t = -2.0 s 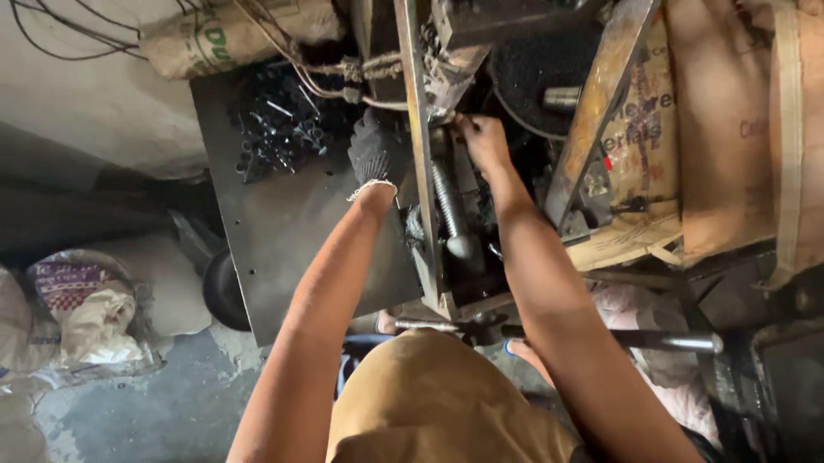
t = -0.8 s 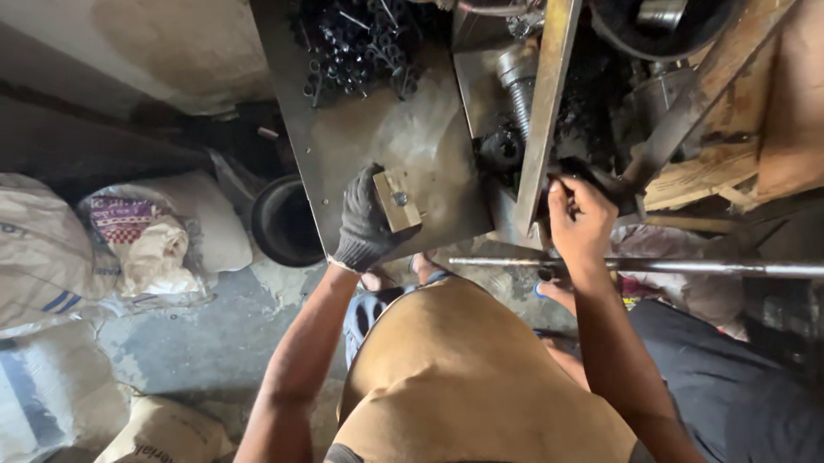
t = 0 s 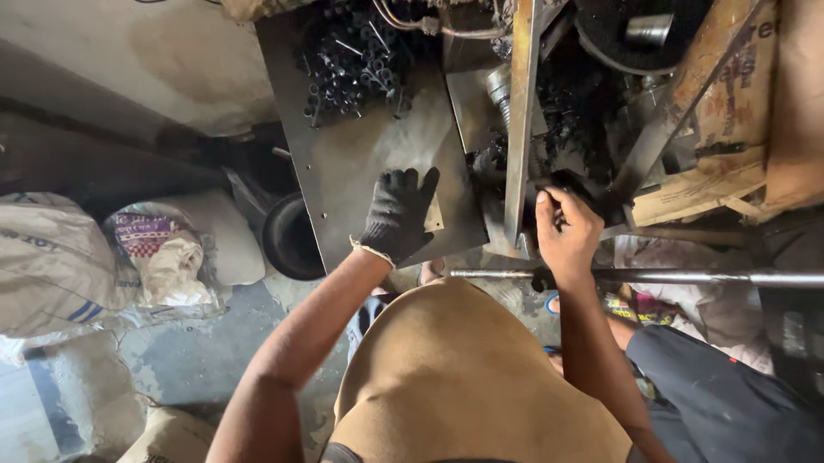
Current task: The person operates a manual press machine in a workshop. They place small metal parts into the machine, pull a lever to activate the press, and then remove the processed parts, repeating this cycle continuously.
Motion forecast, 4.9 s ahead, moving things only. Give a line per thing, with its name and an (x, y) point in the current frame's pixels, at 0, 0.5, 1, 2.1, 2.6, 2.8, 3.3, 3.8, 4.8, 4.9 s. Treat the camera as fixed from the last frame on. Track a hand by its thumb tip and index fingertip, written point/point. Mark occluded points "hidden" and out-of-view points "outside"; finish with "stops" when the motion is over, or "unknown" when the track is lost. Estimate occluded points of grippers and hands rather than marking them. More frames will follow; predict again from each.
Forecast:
metal mold half with guide pins: (418, 206) (383, 219) (353, 235) (365, 240) (355, 234) (367, 225) (392, 210) (455, 86) hidden hidden
metal mold plate with cavities: (434, 216) (434, 216) (434, 216) (404, 219) (393, 232) (389, 235) (405, 214) (470, 90) hidden hidden
left hand: (433, 236)/(435, 171) (403, 249)/(370, 184) (374, 271)/(312, 212) (382, 272)/(334, 216) (370, 266)/(336, 209) (373, 257)/(350, 199) (411, 223)/(379, 200) (465, 112)/(432, 89) (485, 74)/(468, 75) (487, 74)/(470, 75)
right hand: (541, 195)/(546, 191) (498, 238)/(495, 230) (428, 209)/(436, 205) (423, 227)/(411, 183) (411, 254)/(379, 198) (396, 257)/(372, 198) (516, 247)/(516, 238) (567, 196)/(574, 190) stops

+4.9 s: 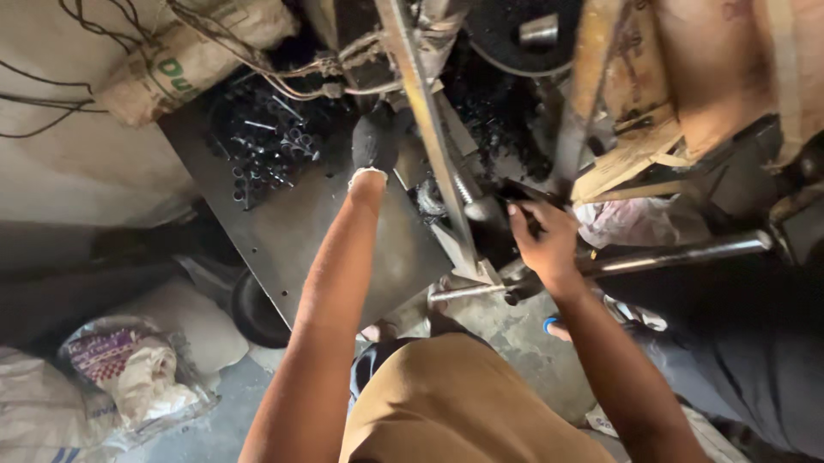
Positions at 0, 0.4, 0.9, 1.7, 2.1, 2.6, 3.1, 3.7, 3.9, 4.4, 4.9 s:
long steel screw handle bar: (586, 270) (593, 257) (496, 282) (584, 246) (574, 260) (537, 260) (533, 260) (523, 251) (520, 251) (523, 257) (526, 256)
black-handled control lever: (646, 122) (646, 122) (646, 122) (646, 122) (646, 122) (646, 122) (646, 122) (625, 117) (602, 94) stops
left hand: (411, 110)/(396, 113) (404, 182)/(393, 159) (362, 311)/(354, 292) (470, 318)/(465, 280) (450, 325)/(441, 319) (418, 352)/(397, 349) (476, 322)/(461, 321) (461, 315)/(458, 317) (460, 318)/(456, 319) (479, 318)/(465, 324) (481, 317)/(468, 323)
right hand: (513, 208)/(518, 207) (584, 229)/(583, 215) (554, 248)/(567, 232) (749, 172)/(743, 172) (711, 183)/(715, 168) (656, 175)/(645, 175) (673, 168)/(657, 168) (628, 124)/(632, 106) (611, 100)/(610, 85) (601, 92)/(594, 86) (604, 87)/(598, 81)

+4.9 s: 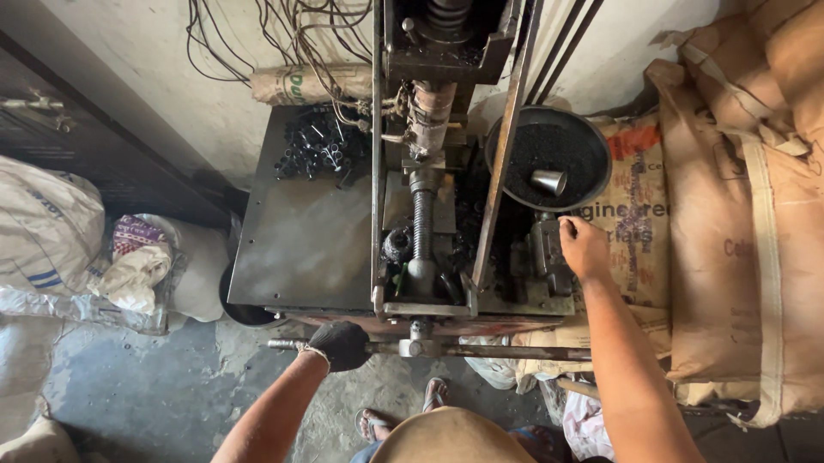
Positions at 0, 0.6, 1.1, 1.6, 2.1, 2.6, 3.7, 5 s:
black-handled control lever: (570, 230) (573, 232) (574, 230) (576, 232) (579, 232) (585, 224) (591, 293) hidden
left hand: (369, 351)/(358, 352) (371, 353)/(354, 353) (371, 352)/(356, 353) (369, 352)/(355, 353) (372, 351)/(359, 352) (374, 345)/(363, 343) (334, 342)/(323, 339) (331, 340)/(321, 341)
right hand: (564, 221)/(563, 216) (565, 223)/(566, 218) (569, 222)/(570, 214) (574, 223)/(572, 216) (577, 219)/(575, 213) (592, 216)/(586, 209) (591, 279)/(604, 264) (608, 179)/(615, 171)

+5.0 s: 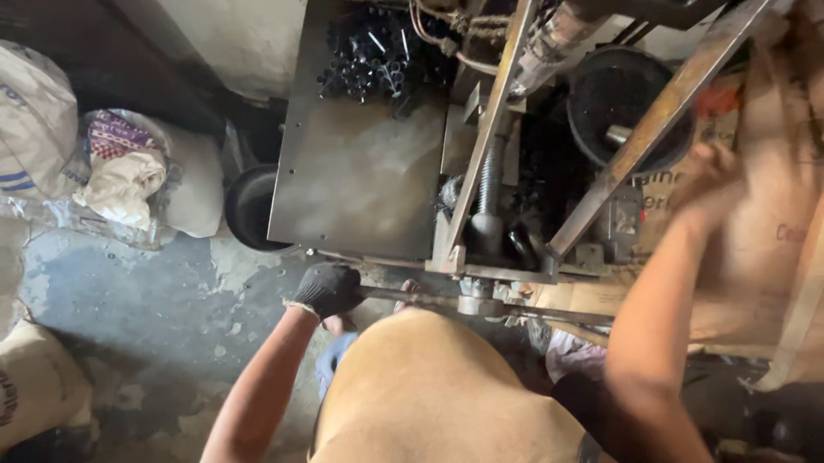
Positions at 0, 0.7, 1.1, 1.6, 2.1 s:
long steel screw handle bar: (515, 310) (536, 317) (490, 323) (522, 319) (538, 322)
left hand: (366, 292)/(352, 291) (376, 292)/(366, 291) (403, 294)/(408, 280) (344, 245)/(351, 236) (347, 244)/(355, 237)
right hand: (705, 159)/(712, 149) (785, 343)/(750, 338) (568, 369)/(529, 342) (425, 283)/(432, 276) (738, 338)/(742, 336)

